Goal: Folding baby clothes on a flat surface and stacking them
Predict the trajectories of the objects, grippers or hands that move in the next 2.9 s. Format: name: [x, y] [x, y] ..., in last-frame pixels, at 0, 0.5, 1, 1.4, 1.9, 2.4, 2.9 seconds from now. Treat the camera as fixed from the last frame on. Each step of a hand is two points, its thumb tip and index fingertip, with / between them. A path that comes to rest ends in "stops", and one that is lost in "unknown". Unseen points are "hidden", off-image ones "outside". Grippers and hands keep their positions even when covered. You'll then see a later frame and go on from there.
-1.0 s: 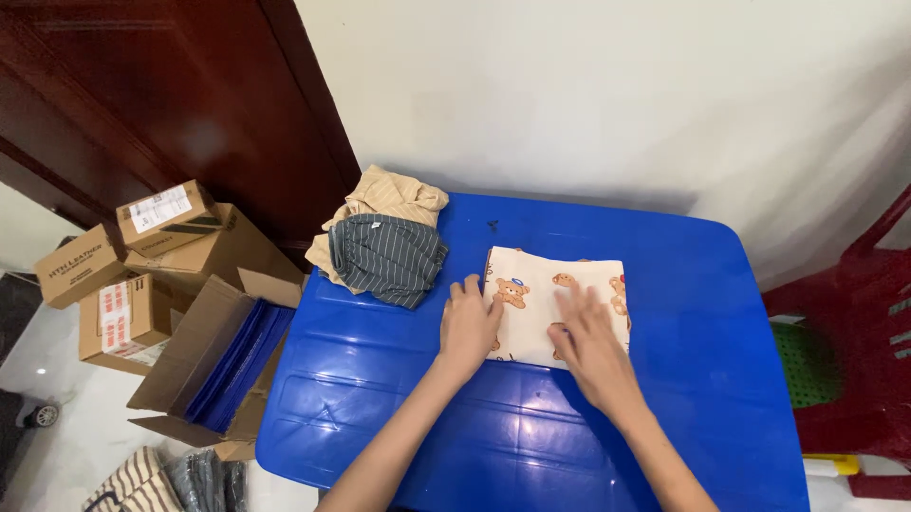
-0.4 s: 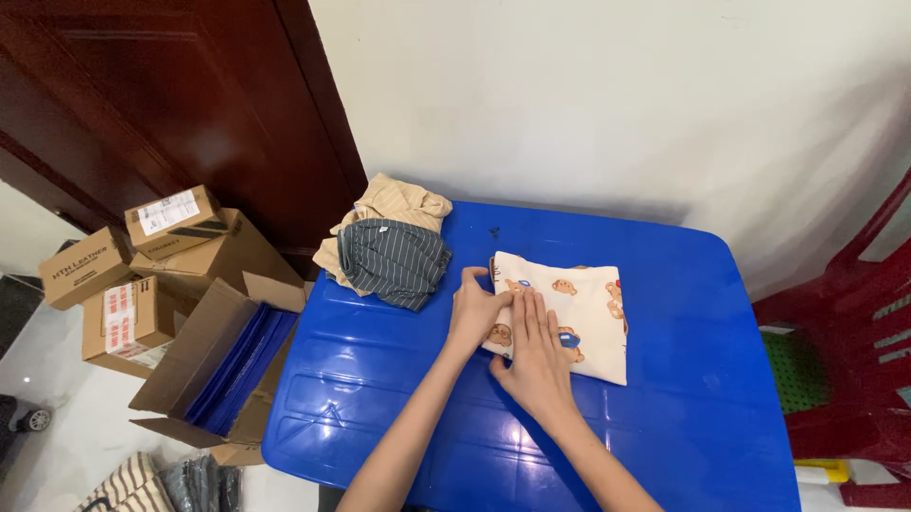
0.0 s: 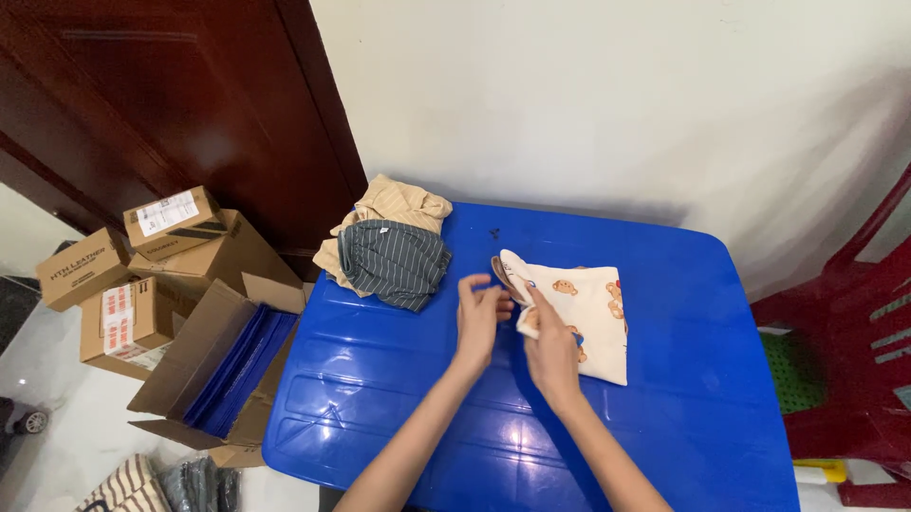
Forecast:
cream teddy bear print baby shirt: [569, 313] [592, 293] [653, 294] [704, 235] [669, 276] stops
left hand: [500, 294]/[492, 282] [559, 325]/[610, 336] [617, 297]/[596, 286] [660, 229]/[640, 208] [627, 276]/[605, 251] [649, 298]/[639, 271] [556, 287]/[557, 253]
right hand: [532, 316]/[530, 288] [595, 284]/[599, 282] [713, 282]/[697, 276] [767, 252]/[762, 244] [724, 302]/[738, 297] [710, 309]/[716, 289] [679, 379]/[693, 341]

